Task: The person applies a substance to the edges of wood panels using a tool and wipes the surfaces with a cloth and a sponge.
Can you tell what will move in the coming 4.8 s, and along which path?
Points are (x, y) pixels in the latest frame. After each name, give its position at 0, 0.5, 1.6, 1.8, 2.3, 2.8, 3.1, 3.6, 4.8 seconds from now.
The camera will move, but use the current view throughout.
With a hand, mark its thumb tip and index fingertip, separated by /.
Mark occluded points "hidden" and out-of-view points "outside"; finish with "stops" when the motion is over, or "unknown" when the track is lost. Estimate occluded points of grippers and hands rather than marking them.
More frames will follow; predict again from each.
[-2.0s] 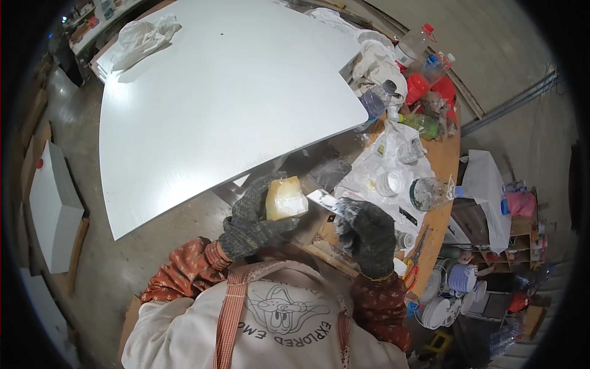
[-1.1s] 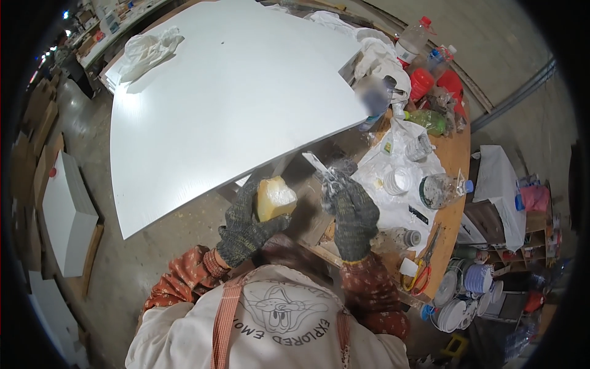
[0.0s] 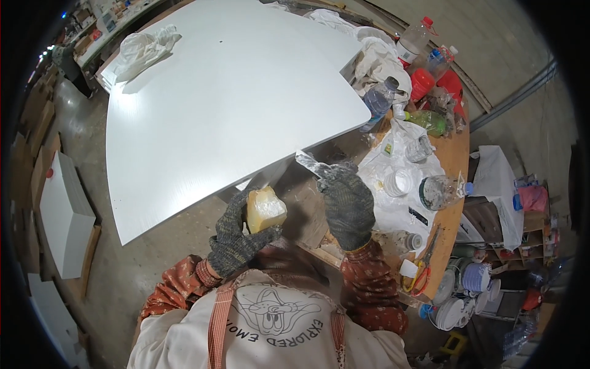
yellow sponge block: (265, 209) (267, 210) (267, 215) (275, 210) (245, 204) (166, 234) (152, 237) (157, 236) (144, 217)
metal scraper blade: (310, 164) (312, 166) (332, 156) (321, 159) (272, 160) (183, 212) (160, 241) (171, 233) (171, 226)
left hand: (275, 233)/(256, 192) (279, 233)/(257, 192) (282, 241)/(263, 195) (291, 228)/(268, 189) (261, 214)/(230, 188) (185, 244)/(149, 225) (166, 251)/(143, 225) (168, 249)/(150, 220) (148, 234)/(146, 203)
right hand: (330, 194)/(331, 175) (330, 190)/(328, 177) (346, 183)/(346, 176) (336, 181)/(337, 172) (291, 173)/(287, 166) (199, 220)/(194, 210) (175, 252)/(167, 243) (181, 252)/(171, 236) (172, 248)/(176, 238)

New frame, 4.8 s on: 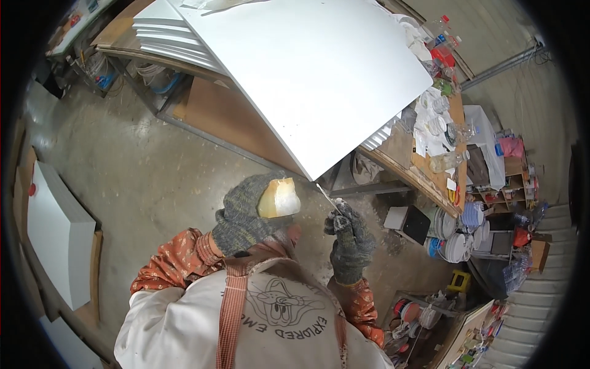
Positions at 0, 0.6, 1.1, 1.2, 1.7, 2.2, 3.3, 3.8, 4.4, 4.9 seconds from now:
yellow sponge block: (278, 198) (277, 195) (276, 194) (276, 194) (268, 190) (156, 180) (99, 62) (121, 26) (132, 22) (138, 21)
metal scraper blade: (327, 197) (320, 194) (323, 199) (324, 193) (304, 201) (186, 181) hidden outside stops
left hand: (289, 219)/(280, 179) (286, 213)/(275, 173) (285, 212)/(273, 173) (285, 211)/(272, 172) (282, 209)/(273, 169) (174, 192)/(151, 164) (105, 65)/(102, 55) (118, 33)/(125, 20) (129, 28)/(137, 15) (133, 29)/(144, 15)
right hand: (341, 220)/(338, 208) (334, 218)/(335, 207) (332, 221)/(335, 211) (332, 217)/(336, 206) (314, 222)/(312, 212) (208, 197)/(200, 190) (123, 27)/(126, 26) (161, 3)/outside (161, 3)/outside (161, 7)/outside

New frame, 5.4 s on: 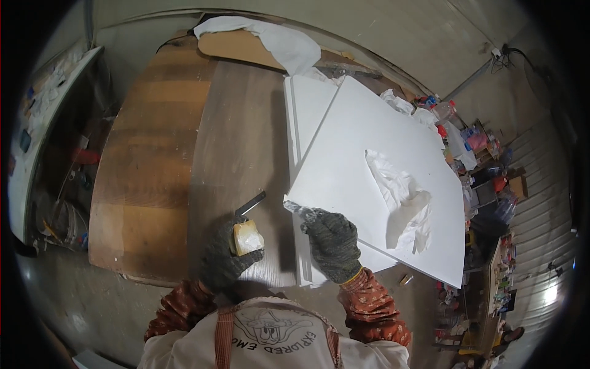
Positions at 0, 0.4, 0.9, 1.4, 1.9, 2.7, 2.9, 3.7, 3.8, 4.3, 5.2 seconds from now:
yellow sponge block: (247, 238) (248, 234) (252, 254) (303, 304) (397, 359) (454, 324) (462, 313) (470, 253) (472, 244) (470, 221) (480, 204)
metal scraper blade: (295, 208) (291, 240) (279, 273) (328, 319) (406, 368) (451, 337) (458, 320) (477, 253) (477, 244) (476, 223) (482, 207)
left hand: (259, 257)/(243, 223) (261, 255)/(246, 221) (262, 272)/(259, 236) (310, 320)/(313, 298) outside/(404, 351) (453, 332)/(456, 321) (458, 320)/(465, 309) (472, 259)/(471, 246) (474, 249)/(471, 238) (472, 224)/(468, 216) (480, 207)/(481, 198)
right hand: (314, 232)/(307, 214) (310, 262)/(306, 245) (292, 303)/(291, 273) (333, 336)/(335, 319) outside (450, 344)/(451, 341) (461, 325)/(461, 321) (480, 256)/(478, 253) (479, 251)/(479, 245) (477, 229)/(480, 223) (484, 207)/(481, 204)

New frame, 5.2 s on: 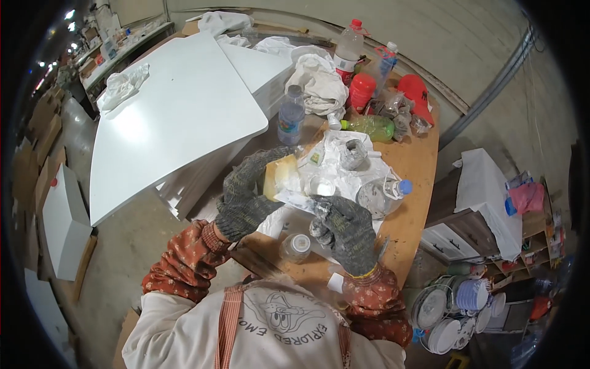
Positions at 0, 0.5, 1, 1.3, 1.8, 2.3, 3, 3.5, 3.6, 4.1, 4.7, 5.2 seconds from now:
yellow sponge block: (282, 177) (272, 182) (284, 189) (298, 184) (311, 177) (306, 167) (309, 167) (307, 168) (306, 168) (302, 164) (296, 163) (291, 166)
metal scraper blade: (296, 200) (326, 188) (325, 188) (336, 191) (332, 187) (319, 176) (339, 182) (316, 178) (313, 181) (327, 182) (321, 185) (327, 172)
left hand: (292, 196)/(281, 154) (280, 200)/(270, 167) (291, 205)/(281, 175) (301, 199)/(293, 171) (315, 198)/(307, 163) (316, 187)/(300, 153) (318, 186)/(305, 151) (313, 189)/(302, 152) (313, 188)/(302, 153) (307, 183)/(299, 145) (303, 182)/(292, 141) (304, 184)/(289, 146)
right hand: (319, 215)/(316, 201) (334, 189)/(337, 186) (335, 196)/(331, 187) (343, 201)/(342, 186) (351, 198)/(349, 189) (331, 210)/(329, 189) (348, 206)/(351, 191) (319, 218)/(326, 195) (317, 222)/(321, 198) (334, 214)/(338, 196) (339, 201)/(337, 186) (347, 192)/(342, 178)

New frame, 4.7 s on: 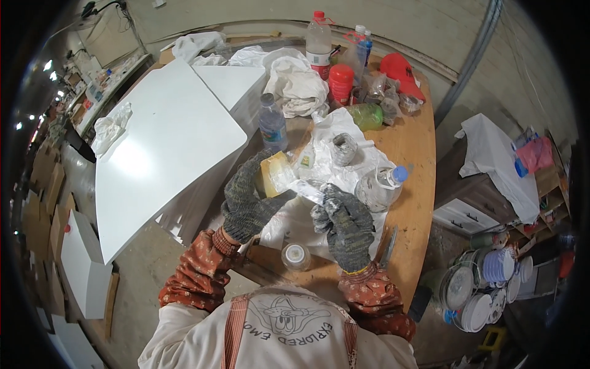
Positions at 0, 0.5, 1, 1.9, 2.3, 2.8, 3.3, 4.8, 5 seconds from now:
yellow sponge block: (277, 174) (273, 178) (272, 176) (275, 175) (265, 168) (268, 177) (271, 182) (212, 224) (212, 222)
metal scraper blade: (307, 191) (310, 177) (280, 191) (319, 188) (306, 194) (315, 184) (303, 192) (343, 138) (343, 138)
left hand: (289, 192)/(269, 153) (290, 193)/(267, 158) (286, 193)/(264, 159) (283, 193)/(268, 157) (278, 189)/(266, 157) (279, 200)/(273, 163) (280, 204)/(272, 169) (228, 238)/(205, 212) (225, 239)/(202, 212)
right hand: (328, 204)/(324, 189) (334, 194)/(328, 180) (298, 234)/(292, 207) (323, 207)/(324, 183) (317, 233)/(317, 208) (337, 192)/(327, 183) (325, 201)/(317, 191) (373, 148)/(376, 128) (371, 177)/(382, 156)

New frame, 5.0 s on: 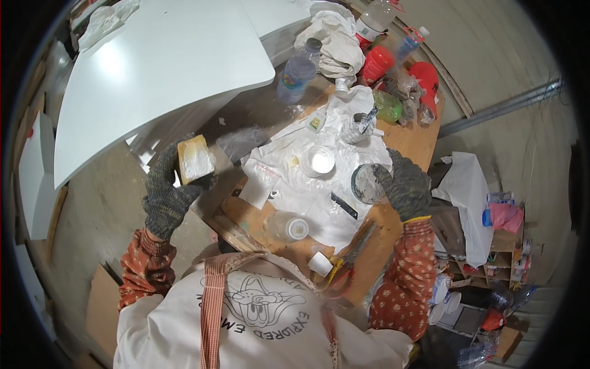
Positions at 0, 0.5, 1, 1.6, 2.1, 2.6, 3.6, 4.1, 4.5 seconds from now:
yellow sponge block: (195, 159) (183, 163) (178, 173) (255, 187) (245, 192) (221, 127) (210, 117) (199, 119) (182, 118)
cut clear bottle top with blue cap: (371, 183) (366, 160) (319, 161) hidden hidden (327, 144) stops
left hand: (204, 183)/(186, 144) (194, 185)/(177, 147) (193, 192)/(166, 154) (238, 201)/(255, 172) (208, 277)/(221, 235) (67, 138)/(57, 104) (79, 120)/(79, 99) unknown
right hand: (378, 169)/(394, 154) (388, 138)/(403, 127) (332, 129)/(343, 115) (281, 208)/(265, 183) (248, 227)/(246, 154) (211, 150)/(232, 104) (213, 133)/(214, 95) (206, 133)/(202, 95) (186, 129)/(188, 93)

